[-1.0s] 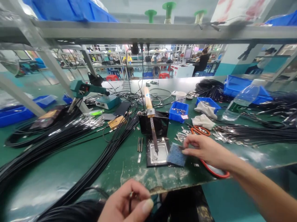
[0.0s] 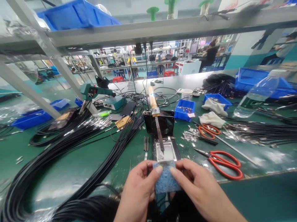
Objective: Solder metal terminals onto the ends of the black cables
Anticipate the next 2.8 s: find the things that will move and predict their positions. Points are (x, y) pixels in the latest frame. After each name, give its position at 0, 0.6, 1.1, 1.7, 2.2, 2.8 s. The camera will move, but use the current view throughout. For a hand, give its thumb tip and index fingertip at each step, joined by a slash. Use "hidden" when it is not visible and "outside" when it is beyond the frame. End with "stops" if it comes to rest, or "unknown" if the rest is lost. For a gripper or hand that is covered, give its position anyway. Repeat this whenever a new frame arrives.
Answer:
blue sponge: (166, 177) (165, 167) (164, 167) (163, 167) (175, 156) (175, 156)
left hand: (163, 164)/(162, 168) (166, 168)/(168, 162) (161, 159)/(162, 156) (162, 162)/(164, 159) (163, 193)/(158, 196) (166, 199)/(167, 217)
right hand: (171, 166)/(171, 173) (168, 164)/(166, 173) (168, 158)/(165, 166) (168, 160)/(165, 168) (201, 157)/(211, 175) (175, 203)/(165, 189)

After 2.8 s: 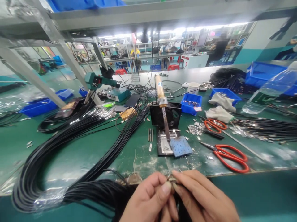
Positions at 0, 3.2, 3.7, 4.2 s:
black cable: (161, 207) (153, 183) (159, 187) (160, 186)
small metal terminal: (171, 179) (170, 189) (176, 194) (176, 195)
left hand: (171, 184)/(171, 200) (173, 177)/(171, 182) (178, 180)/(174, 190) (177, 180)/(174, 191)

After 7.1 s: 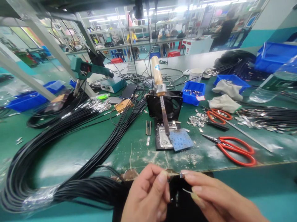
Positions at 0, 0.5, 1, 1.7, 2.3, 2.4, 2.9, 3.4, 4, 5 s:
black cable: (167, 176) (171, 178) (170, 175) (168, 163) (165, 156) (165, 155) (165, 149) (165, 148) (166, 148) (166, 145)
small metal terminal: hidden hidden (179, 170) (177, 159) (172, 154) (171, 153) (168, 149) (168, 147) (168, 147) (169, 144)
short piece of solder wire: hidden hidden (181, 185) (178, 165) (173, 158) (173, 157) (171, 153) (171, 152) (172, 151) (171, 148)
left hand: (166, 171)/(166, 185) (171, 176)/(173, 195) (169, 172)/(169, 177) (166, 159)/(166, 170) (163, 153)/(165, 162) (163, 152)/(165, 159) (164, 146)/(167, 156) (165, 145)/(167, 154) (166, 145)/(167, 154) (165, 142)/(167, 150)

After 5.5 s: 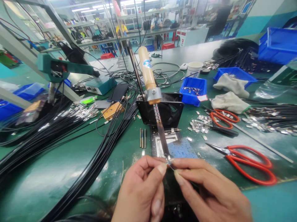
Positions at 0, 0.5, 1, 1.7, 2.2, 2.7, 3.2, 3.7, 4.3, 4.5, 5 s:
black cable: (167, 164) (166, 161) (166, 160) (166, 160) (166, 160) (166, 167) (172, 196) (173, 205) (174, 206) stops
small metal terminal: (169, 161) (169, 158) (170, 158) (170, 158) (170, 158) (169, 164) (177, 191) (178, 201) stops
short piece of solder wire: (173, 169) (172, 165) (172, 164) (172, 164) (172, 165) (173, 172) (198, 192) (196, 196) stops
left hand: (164, 161)/(166, 170) (164, 158)/(166, 166) (164, 158)/(166, 166) (164, 157)/(166, 166) (165, 158)/(166, 165) (164, 165)/(167, 174) (176, 197)/(173, 195) (177, 211)/(180, 199) (177, 211)/(176, 204) (179, 213)/(177, 205) (181, 212)/(179, 202)
right hand: (181, 178)/(177, 178) (182, 173)/(175, 175) (179, 173)/(173, 173) (180, 171)/(173, 173) (179, 171)/(174, 173) (182, 182)/(177, 184) (180, 189)/(183, 196) (177, 189)/(183, 203) stops

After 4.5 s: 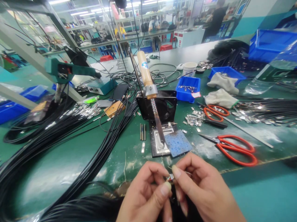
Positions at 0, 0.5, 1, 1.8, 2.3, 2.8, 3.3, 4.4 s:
black cable: (168, 180) (169, 180) (170, 180) (172, 176) (171, 176) (171, 174) (168, 163) (166, 158)
small metal terminal: (171, 177) (172, 177) (174, 177) (176, 175) (174, 175) (173, 173) (172, 161) (169, 156)
short piece of solder wire: (186, 171) (187, 172) (188, 172) (186, 171) (185, 171) (185, 170) (174, 165) (171, 160)
left hand: (171, 183)/(170, 180) (172, 182)/(172, 178) (173, 182)/(171, 182) (171, 169)/(171, 182) (173, 172)/(168, 183) (173, 169)/(168, 182) (167, 157)/(165, 169) (166, 154)/(165, 165)
right hand: (170, 166)/(176, 180) (171, 167)/(177, 179) (175, 171)/(179, 179) (180, 174)/(182, 180) (174, 170)/(179, 179) (174, 170)/(177, 175) (182, 174)/(181, 174) (178, 167)/(176, 166)

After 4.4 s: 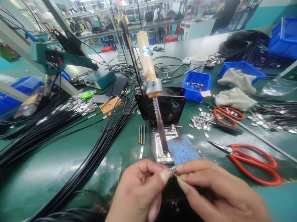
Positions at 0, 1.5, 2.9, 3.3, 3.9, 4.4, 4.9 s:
black cable: (169, 172) (165, 161) (165, 158) (165, 160) (168, 168) (170, 171) (169, 171)
small metal terminal: (173, 170) (169, 158) (168, 156) (169, 159) (171, 166) (173, 168) (173, 169)
short piece of solder wire: (175, 175) (170, 163) (170, 161) (170, 164) (173, 170) (175, 172) (175, 172)
left hand: (169, 166)/(167, 180) (166, 157)/(162, 170) (165, 154)/(160, 168) (165, 156)/(162, 169) (169, 166)/(165, 175) (172, 166)/(169, 179) (172, 167)/(167, 181)
right hand: (184, 183)/(182, 185) (179, 170)/(177, 173) (179, 169)/(175, 171) (179, 172)/(175, 174) (181, 177)/(179, 183) (183, 178)/(181, 182) (182, 180)/(180, 184)

